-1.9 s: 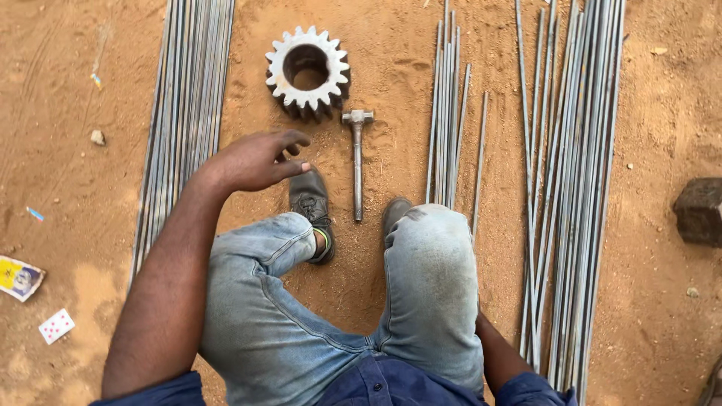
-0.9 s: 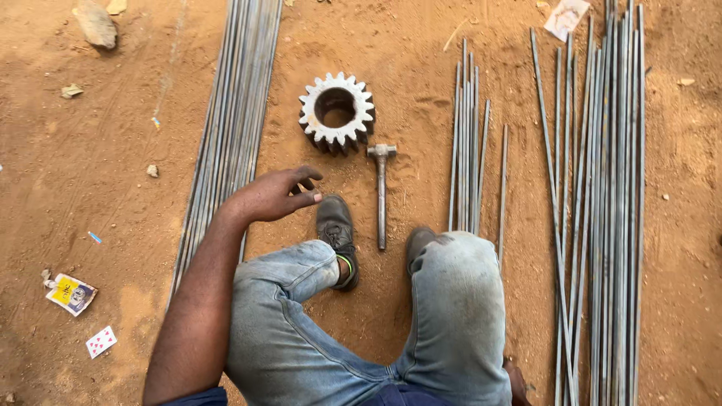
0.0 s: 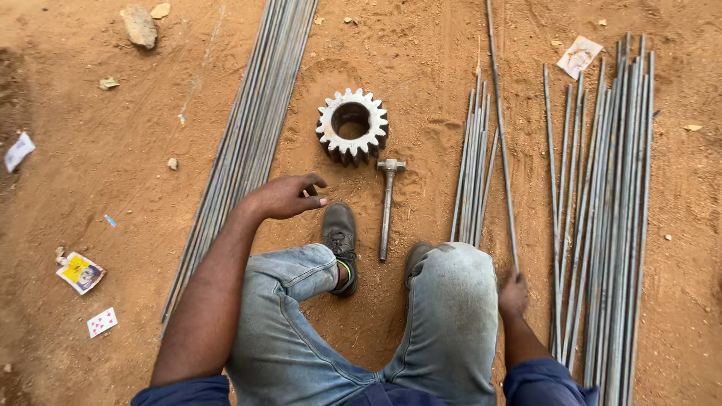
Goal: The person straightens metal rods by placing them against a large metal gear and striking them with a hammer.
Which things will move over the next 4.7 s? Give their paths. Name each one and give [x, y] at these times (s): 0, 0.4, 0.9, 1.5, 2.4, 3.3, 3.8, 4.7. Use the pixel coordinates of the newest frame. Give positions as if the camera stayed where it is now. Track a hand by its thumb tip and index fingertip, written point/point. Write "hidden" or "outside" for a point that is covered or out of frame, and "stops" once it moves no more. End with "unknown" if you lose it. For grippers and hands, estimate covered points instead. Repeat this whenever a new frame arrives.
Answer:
long thin metal rod: [503, 141] [495, 137] [450, 82] [335, 15] outside outside [302, 117] [286, 147]
metal hammer: [387, 206] [387, 206] [387, 206] [387, 206] [384, 183] [395, 184] [405, 197] [414, 104]
left hand: [326, 204]/[322, 185] [329, 208]/[325, 188] [330, 215]/[328, 191] [365, 146]/[382, 171] [384, 57]/[408, 87] [349, 59]/[375, 77] [304, 242]/[307, 246] [285, 297]/[286, 298]
right hand: [500, 271]/[523, 263] [498, 299]/[507, 301] [477, 240]/[477, 237] [384, 111]/[373, 122] [359, 228]/[358, 236] [360, 231]/[360, 232] [379, 213]/[367, 228] [376, 165]/[377, 161]

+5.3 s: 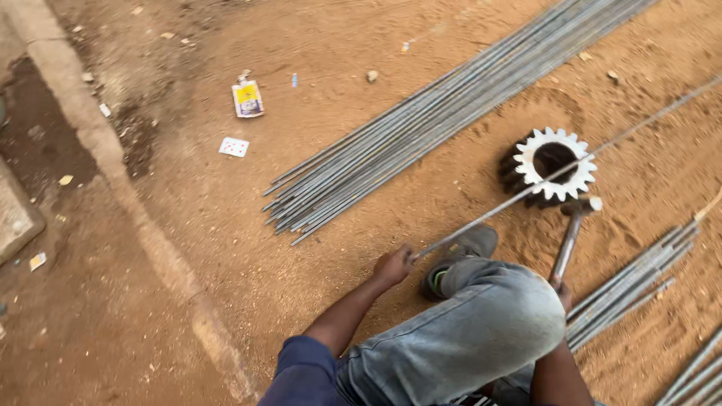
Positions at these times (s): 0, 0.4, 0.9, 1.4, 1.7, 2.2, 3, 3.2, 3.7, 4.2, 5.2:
long thin metal rod: [575, 164] [497, 194] [497, 194] [497, 194] [497, 194] [497, 194] [615, 141] [644, 140] outside outside [639, 155]
metal hammer: [569, 242] [552, 262] [561, 267] [549, 263] [554, 261] [563, 262] [576, 256] [580, 258] [576, 249] [574, 249] [574, 266]
left hand: [414, 265]/[410, 256] [378, 161]/[382, 164] [216, 36]/[248, 54] [60, 159]/[98, 155] [130, 75]/[178, 60] [66, 146]/[113, 136] [452, 238]/[445, 234] [457, 237]/[450, 238] [631, 229]/[620, 248] outside [457, 249]/[455, 250]
right hand: [541, 271]/[540, 281] [531, 282]/[541, 287] [561, 266]/[582, 261] [555, 244]/[573, 247] [565, 246]/[577, 253] [577, 249]/[580, 255] [583, 247]/[583, 255] [585, 248]/[585, 255] [567, 248]/[570, 251] [579, 250]/[581, 249] [578, 259]/[588, 266]

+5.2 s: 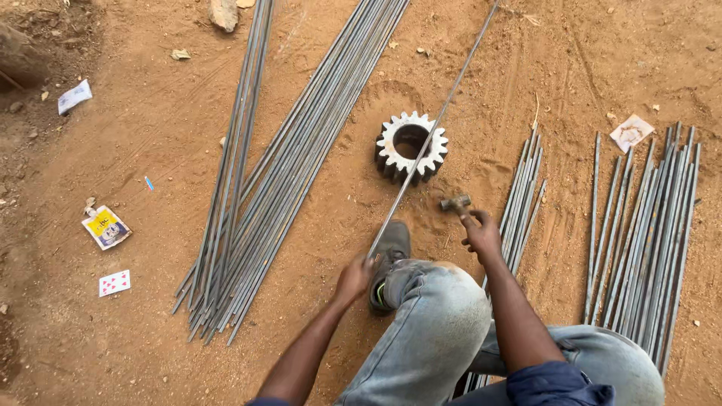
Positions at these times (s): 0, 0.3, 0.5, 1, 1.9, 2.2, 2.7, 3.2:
long thin metal rod: [435, 124] [411, 153] [420, 120] [413, 122] [373, 208] [389, 163] [349, 200] [339, 215]
metal hammer: [465, 218] [464, 222] [454, 226] [459, 178] [442, 175] [444, 188] [438, 186] [421, 215]
left hand: [370, 258]/[370, 259] [323, 346]/[319, 352] [363, 246]/[362, 254] [361, 248]/[362, 255] [325, 295]/[322, 294] [354, 247]/[351, 239] [323, 273]/[321, 267] [317, 288]/[319, 291]
right hand: [462, 213]/[474, 212] [461, 238]/[475, 227] [450, 241]/[461, 231] [458, 215]/[450, 217] [452, 203]/[455, 205] [451, 214]/[453, 225] [443, 210]/[445, 229] [434, 230]/[438, 237]

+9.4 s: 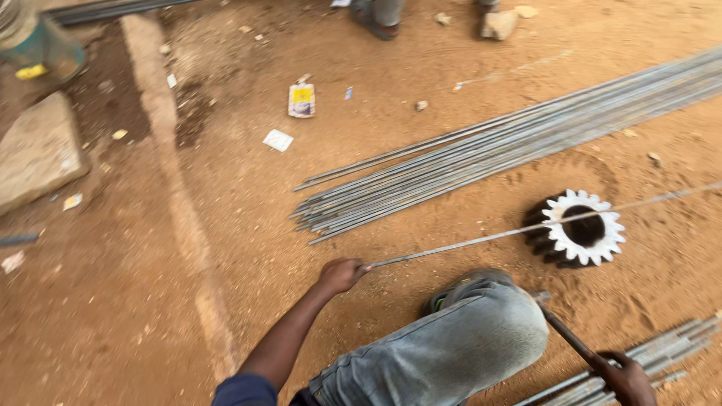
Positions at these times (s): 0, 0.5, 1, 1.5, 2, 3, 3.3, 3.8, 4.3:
long thin metal rod: [558, 222] [694, 195] [708, 200] [703, 215] outside outside outside outside outside
metal hammer: [570, 337] [561, 317] [561, 320] [560, 329] [561, 322] outside outside [598, 380] [580, 343]
left hand: [371, 269]/[361, 273] [443, 266]/[434, 263] [474, 263]/[471, 259] [459, 243]/[450, 250] [486, 259]/[483, 254] [536, 264]/[529, 274] [566, 316]/[579, 331] [641, 388]/[661, 377] [711, 403]/outside
right hand: [582, 347]/[586, 351] [568, 318]/[580, 325] [558, 313]/[568, 335] [563, 323]/[568, 338] [582, 315]/[590, 320] outside outside [554, 373]/[560, 373] [531, 374]/[548, 369]

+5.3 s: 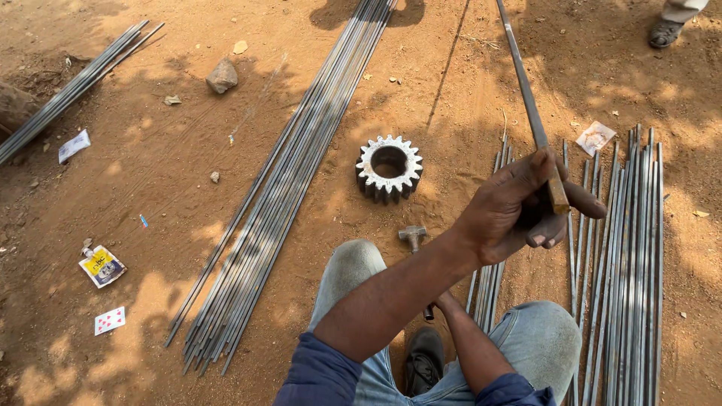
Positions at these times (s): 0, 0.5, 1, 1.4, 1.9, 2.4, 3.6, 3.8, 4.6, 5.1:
long thin metal rod: [522, 79] [427, 95] [410, 115] [435, 129] [534, 109] [397, 145] [414, 114] [399, 139] [383, 169] [389, 165]
metal hammer: [421, 271] [418, 252] [420, 261] [418, 261] [413, 252] [413, 250] [419, 261] [421, 243] [412, 131] [427, 198]
left hand: [538, 154]/[551, 184] [369, 238]/[374, 250] [328, 272]/[322, 268] [397, 249]/[406, 259] [528, 153]/[553, 201] [333, 284]/[332, 297] [357, 242]/[357, 246] [344, 263]/[347, 266] [315, 332]/[318, 332] [323, 328]/[328, 330]
right hand: [411, 282]/[416, 275] [412, 274]/[415, 266] [416, 270]/[410, 262] [415, 265]/[409, 260] [415, 258]/[415, 259] [408, 273]/[418, 259] [428, 262]/[412, 273] [429, 250]/[417, 259] [432, 178]/[428, 184] [443, 230]/[443, 239]

